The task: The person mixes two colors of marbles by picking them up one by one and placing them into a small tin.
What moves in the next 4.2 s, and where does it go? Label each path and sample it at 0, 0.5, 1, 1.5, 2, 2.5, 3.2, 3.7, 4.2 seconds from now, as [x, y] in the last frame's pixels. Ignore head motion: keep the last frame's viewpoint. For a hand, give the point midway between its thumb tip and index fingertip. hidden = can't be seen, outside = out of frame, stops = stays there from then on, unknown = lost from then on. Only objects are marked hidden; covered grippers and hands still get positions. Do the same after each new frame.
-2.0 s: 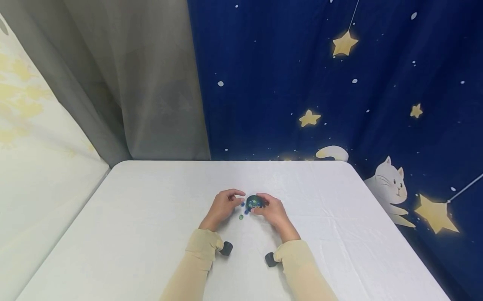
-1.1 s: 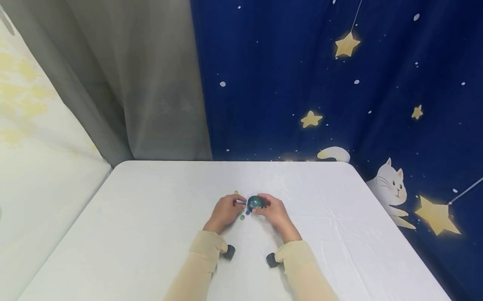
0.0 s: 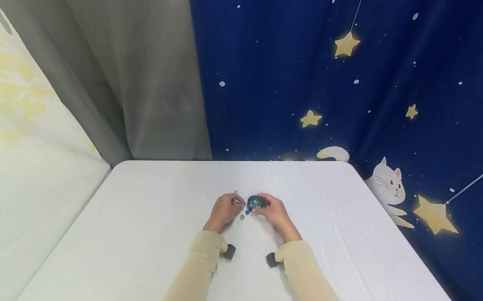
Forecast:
light blue glass marble: [244, 203] [245, 198] [245, 188] [247, 185] hidden hidden hidden hidden hidden
left hand: [239, 205] [240, 198] [240, 189] [243, 186] [246, 188] [242, 189] [239, 203] [238, 214] [238, 219]

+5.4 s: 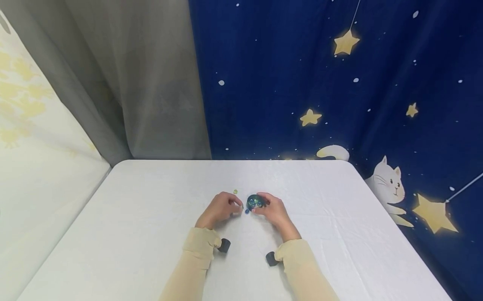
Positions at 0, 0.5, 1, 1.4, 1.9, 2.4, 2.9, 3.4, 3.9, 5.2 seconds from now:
green glass marble: [241, 209] [242, 195] [243, 186] [245, 187] [249, 188] hidden hidden hidden hidden hidden
left hand: [237, 208] [238, 195] [238, 186] [242, 187] [245, 189] [244, 190] [242, 198] [242, 208] [242, 211] [238, 206]

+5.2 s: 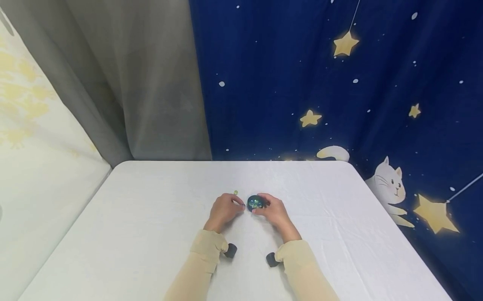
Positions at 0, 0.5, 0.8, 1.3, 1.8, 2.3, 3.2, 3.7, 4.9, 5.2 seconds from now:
blue glass marble: [244, 207] [242, 193] [242, 188] [247, 186] [250, 188] hidden hidden hidden hidden hidden
left hand: [239, 207] [238, 195] [238, 189] [243, 187] [245, 188] [238, 189] [228, 201] [229, 203] [225, 202] [224, 202]

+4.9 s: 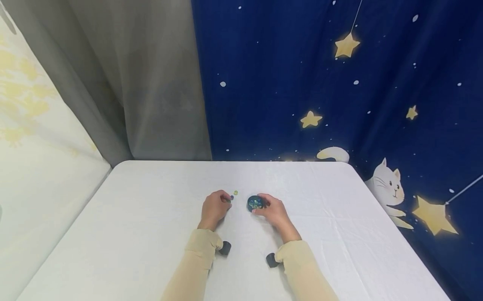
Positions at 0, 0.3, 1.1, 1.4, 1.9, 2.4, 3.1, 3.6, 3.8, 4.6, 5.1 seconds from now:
pale green glass marble: [230, 202] [230, 202] [230, 202] [230, 198] [232, 193] [239, 190] [246, 191] [249, 190] [250, 190] hidden hidden
left hand: [225, 203] [224, 203] [225, 202] [224, 199] [227, 194] [234, 191] [242, 191] [244, 190] [245, 190] [247, 193] [241, 194]

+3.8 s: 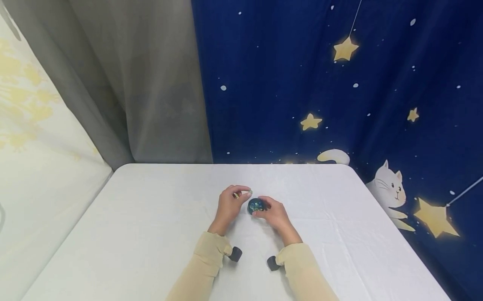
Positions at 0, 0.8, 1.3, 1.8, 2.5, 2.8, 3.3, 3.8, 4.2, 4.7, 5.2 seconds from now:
dark blue glass marble: hidden hidden hidden [228, 202] [228, 202] [228, 203] [228, 204] [228, 204] [229, 203] [231, 199] [237, 196]
left hand: [246, 192] [248, 195] [242, 196] [236, 200] [231, 205] [229, 206] [226, 206] [224, 206] [224, 205] [227, 199] [231, 197]

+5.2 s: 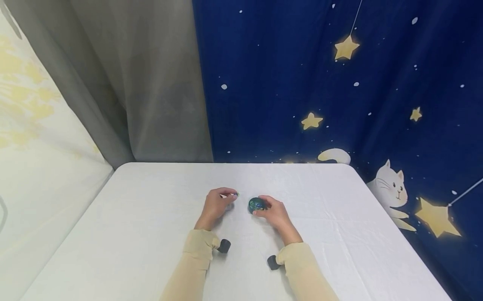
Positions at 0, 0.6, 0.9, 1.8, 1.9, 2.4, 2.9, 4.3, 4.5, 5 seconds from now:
dark blue glass marble: [237, 194] [241, 193] [242, 193] [247, 192] [248, 192] hidden hidden hidden hidden hidden
left hand: [231, 195] [236, 194] [238, 194] [243, 193] [244, 193] [246, 193] [238, 193] [232, 203] stops

